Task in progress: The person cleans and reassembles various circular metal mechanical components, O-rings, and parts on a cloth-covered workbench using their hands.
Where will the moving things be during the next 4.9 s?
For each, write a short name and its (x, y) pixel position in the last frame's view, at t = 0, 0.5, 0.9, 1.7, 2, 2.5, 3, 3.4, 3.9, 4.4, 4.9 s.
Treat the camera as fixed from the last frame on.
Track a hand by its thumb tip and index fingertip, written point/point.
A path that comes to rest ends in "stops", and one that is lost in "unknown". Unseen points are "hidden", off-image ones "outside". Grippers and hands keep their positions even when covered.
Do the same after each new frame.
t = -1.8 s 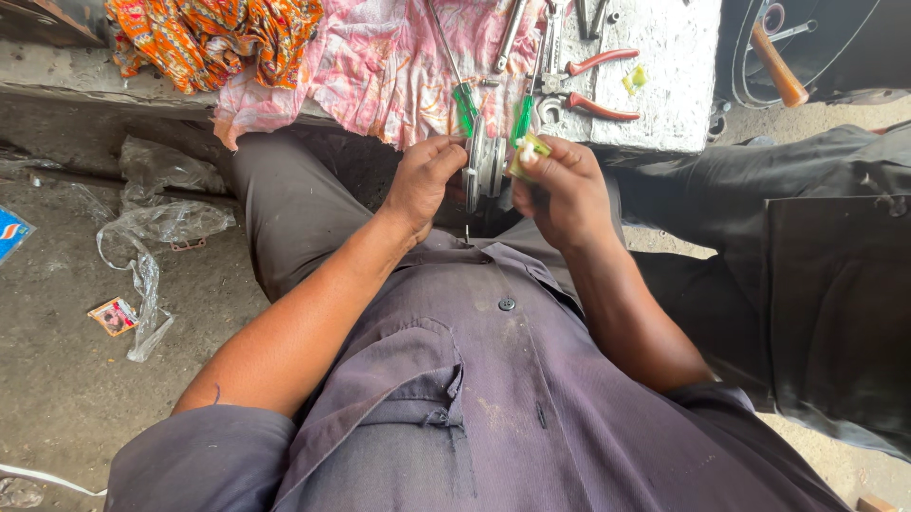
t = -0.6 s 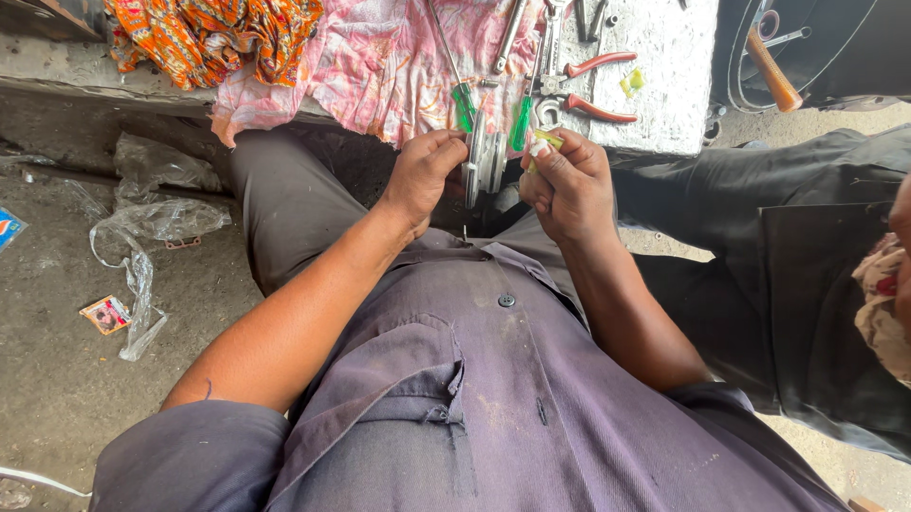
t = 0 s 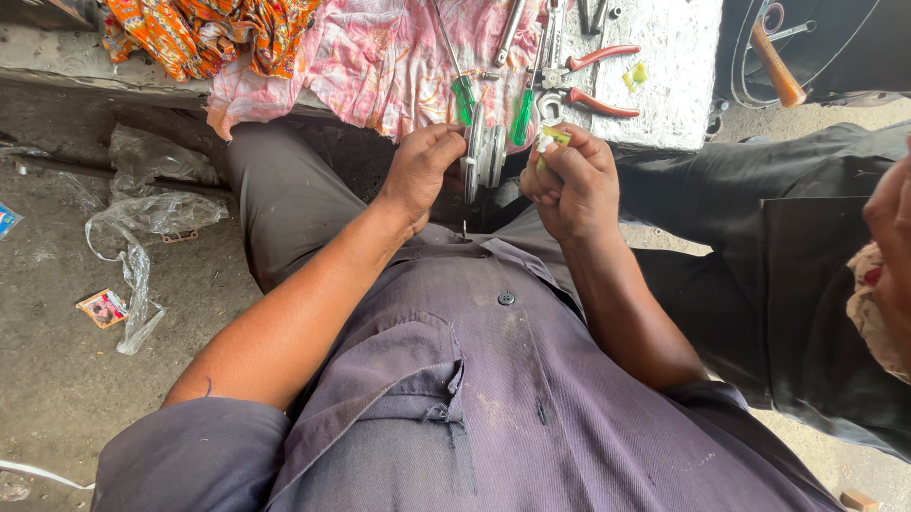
small yellow grease sachet: (551, 141) (544, 143) (565, 114) (596, 99) stops
left hand: (461, 139)/(480, 142) (460, 137)/(480, 141) (459, 138)/(480, 141) (445, 134)/(468, 132) (454, 137)/(473, 134) (452, 134)/(463, 152) (457, 136)/(466, 153) (455, 135)/(468, 147) (456, 132)/(463, 147) (474, 159)/(477, 147) (463, 143)/(476, 136)
right hand: (547, 147)/(542, 156) (542, 137)/(546, 159) (578, 90)/(560, 109) (663, 76)/(687, 68) (630, 105)/(628, 106) (536, 136)/(489, 146) (509, 146)/(490, 129) (505, 181)/(468, 148) (523, 175)/(481, 150) (553, 124)/(504, 99) (552, 157)/(506, 144)

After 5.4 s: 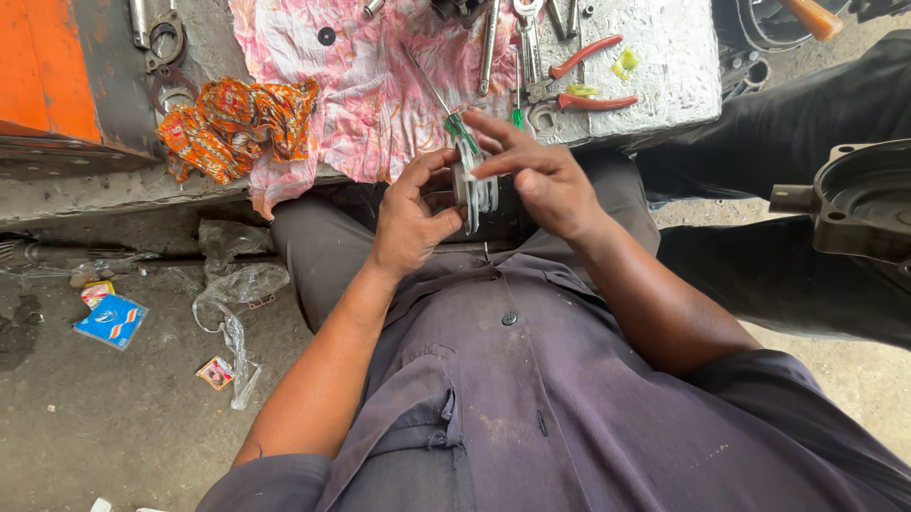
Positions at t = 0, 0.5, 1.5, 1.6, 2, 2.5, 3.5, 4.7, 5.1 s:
round silver metal piston: (475, 182) (474, 181) (456, 170) (461, 172) (472, 182) (475, 199) (377, 202) (405, 200) (413, 205)
left hand: (469, 211)/(456, 152) (465, 210)/(457, 149) (432, 175)/(434, 140) (437, 181)/(436, 143) (461, 213)/(452, 153) (467, 218)/(451, 161) (370, 222)/(355, 175) (394, 217)/(388, 167) (409, 211)/(408, 167)
right hand: (525, 185)/(478, 172) (517, 215)/(474, 197) (532, 147)/(506, 121) (528, 153)/(504, 120) (525, 196)/(479, 138) (504, 228)/(459, 145) (496, 191)/(472, 182) (510, 179)/(485, 174) (505, 185)/(481, 182)

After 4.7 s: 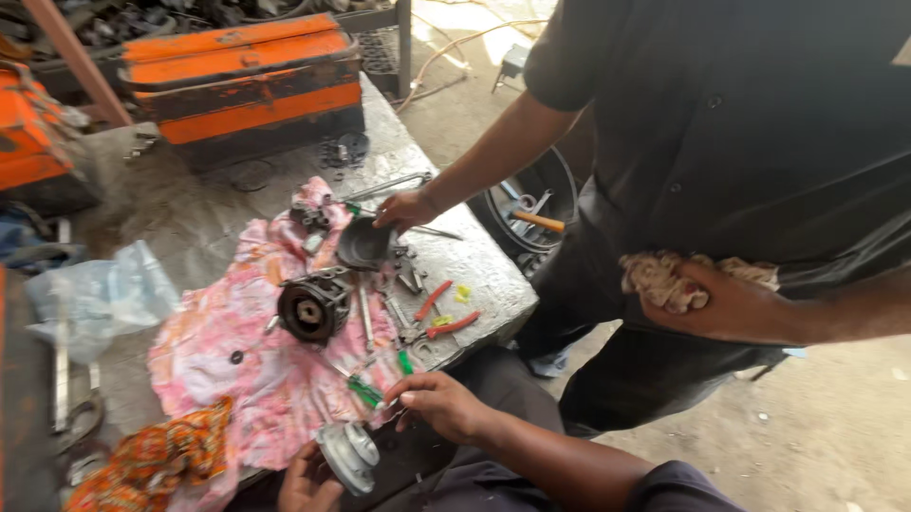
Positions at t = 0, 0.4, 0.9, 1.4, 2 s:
round silver metal piston: (347, 455) (357, 456) (357, 440) (361, 446) (368, 456)
left hand: (341, 477)/(323, 433) (355, 464)/(342, 424) (375, 440)/(368, 404) (401, 412)/(396, 379) (362, 484)/(345, 438)
right hand: (406, 396)/(389, 401) (403, 403)/(388, 409) (389, 408)/(379, 413) (360, 429)/(353, 435) (390, 455)/(354, 413)

